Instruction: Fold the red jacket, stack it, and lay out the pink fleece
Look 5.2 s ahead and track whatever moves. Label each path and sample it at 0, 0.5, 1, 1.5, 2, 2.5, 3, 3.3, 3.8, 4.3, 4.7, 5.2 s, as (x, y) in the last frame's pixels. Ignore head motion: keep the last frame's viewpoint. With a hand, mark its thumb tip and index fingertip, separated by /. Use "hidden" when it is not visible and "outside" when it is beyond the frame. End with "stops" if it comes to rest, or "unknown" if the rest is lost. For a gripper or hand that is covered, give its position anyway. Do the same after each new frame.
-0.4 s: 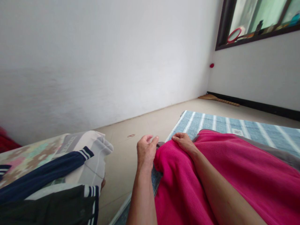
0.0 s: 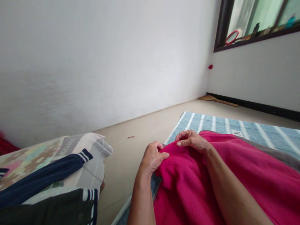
pink fleece garment with grey trim: (232, 169) (231, 169) (232, 169) (228, 169) (228, 169) (227, 170) (228, 170) (227, 170) (227, 170) (244, 171) (237, 172) (239, 171)
left hand: (166, 154)/(163, 154) (171, 153)/(167, 153) (170, 149)/(171, 150) (169, 149)/(169, 147) (170, 149)/(169, 147) (169, 150)/(168, 148) (169, 151)/(168, 148) (169, 150)/(168, 148) (169, 151)/(168, 147) (168, 150)/(167, 146) (165, 146)/(164, 145) (171, 153)/(171, 150)
right hand: (177, 145)/(177, 143) (184, 145)/(182, 143) (179, 146)/(173, 140) (169, 146)/(168, 148) (171, 145)/(169, 150) (170, 146)/(168, 148) (170, 146)/(168, 147) (171, 132)/(173, 138) (173, 126)/(173, 122) (179, 126)/(173, 128) (181, 126)/(181, 127) (181, 132)/(180, 131)

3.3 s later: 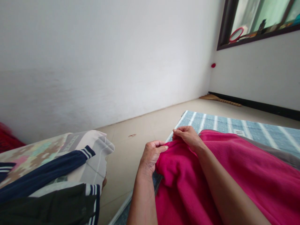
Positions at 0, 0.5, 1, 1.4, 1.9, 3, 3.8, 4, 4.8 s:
pink fleece garment with grey trim: (228, 169) (228, 169) (245, 170) (238, 171) (240, 170) (249, 174) (254, 172) (254, 173) (249, 174)
left hand: (170, 148)/(169, 146) (170, 149)/(169, 145) (169, 148)/(168, 144) (166, 144)/(165, 143) (172, 151)/(172, 148) (185, 165)/(188, 165) (172, 148)/(175, 144) (175, 147)/(176, 141) (184, 152)/(174, 139)
right hand: (172, 131)/(174, 137) (174, 124)/(174, 120) (180, 124)/(174, 126) (182, 125)/(182, 126) (182, 131)/(181, 129) (186, 142)/(189, 143) (189, 137)/(190, 140) (188, 134)/(189, 137) (185, 135)/(187, 139)

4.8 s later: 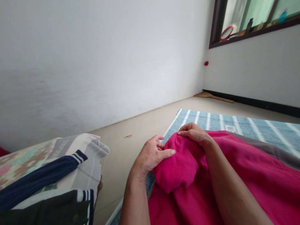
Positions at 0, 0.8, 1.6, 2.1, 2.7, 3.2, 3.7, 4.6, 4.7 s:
pink fleece garment with grey trim: (237, 169) (232, 168) (227, 168) (229, 168) (233, 169) (230, 168) stops
left hand: (176, 151)/(167, 139) (165, 147)/(168, 138) (167, 148)/(164, 143) (166, 149)/(165, 144) (164, 148)/(165, 142) stops
right hand: (178, 135)/(180, 138) (170, 140)/(168, 137) (171, 139)/(176, 142) (170, 139)/(172, 139) (170, 148)/(168, 148) (170, 137)/(170, 140) (168, 143)/(168, 143) (170, 141)/(166, 138) (172, 137)/(167, 135)

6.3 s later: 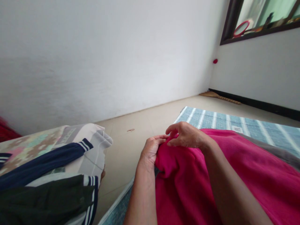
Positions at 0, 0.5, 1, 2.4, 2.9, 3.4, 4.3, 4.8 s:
pink fleece garment with grey trim: (236, 167) (231, 168) (229, 168) (235, 171) (236, 173) (238, 173) stops
left hand: (169, 143)/(169, 138) (168, 142)/(169, 137) (168, 141)/(168, 136) (180, 146)/(176, 150) (178, 154)/(179, 156) (176, 153)/(180, 157) (176, 153)/(178, 158) (164, 140)/(166, 145)
right hand: (170, 144)/(166, 138) (168, 142)/(164, 139) (167, 133)/(164, 127) (177, 131)/(181, 135) (178, 130)/(182, 135) (178, 130)/(182, 135) (177, 131)/(184, 135) (177, 131)/(181, 135)

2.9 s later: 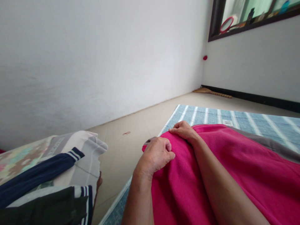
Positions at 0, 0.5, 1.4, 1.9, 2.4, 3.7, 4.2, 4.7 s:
pink fleece garment with grey trim: (226, 167) (227, 167) (228, 168) (228, 168) (228, 168) (235, 167) (236, 163) (217, 171)
left hand: (170, 155)/(170, 157) (168, 154)/(172, 158) (168, 154)/(170, 159) (156, 142)/(157, 147) (179, 154)/(178, 147) (163, 141)/(162, 142) (164, 156)/(168, 149) (159, 152)/(165, 153)
right hand: (169, 130)/(174, 134) (169, 131)/(174, 135) (169, 131)/(176, 135) (169, 132)/(174, 135) (169, 132)/(174, 135) (171, 128)/(175, 133) (186, 135)/(182, 134) unknown

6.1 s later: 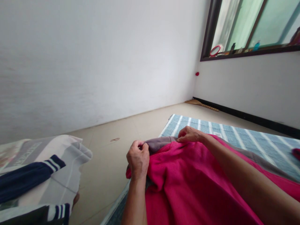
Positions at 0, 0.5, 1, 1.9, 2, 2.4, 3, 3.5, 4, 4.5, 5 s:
pink fleece garment with grey trim: (210, 181) (204, 183) (222, 170) (222, 173) (223, 174) (222, 174) (221, 174) (222, 175) (234, 175) (238, 177) (249, 181)
left hand: (144, 144)/(145, 145) (148, 147)/(148, 147) (162, 149)/(160, 148) (159, 151)/(163, 149) (159, 151)/(163, 150) (160, 151)/(163, 150) (160, 151)/(162, 151) (160, 152)/(163, 151) (160, 148)/(161, 148) (159, 143)/(159, 145) (166, 141)/(162, 136)
right hand: (179, 141)/(180, 143) (166, 143)/(164, 141) (168, 147)/(167, 148) (170, 146)/(167, 152) (170, 146)/(168, 152) (170, 145)/(167, 150) (169, 132)/(167, 137) (174, 138)/(171, 137) (180, 135)/(177, 133) (183, 144)/(177, 146) (187, 137)/(184, 136)

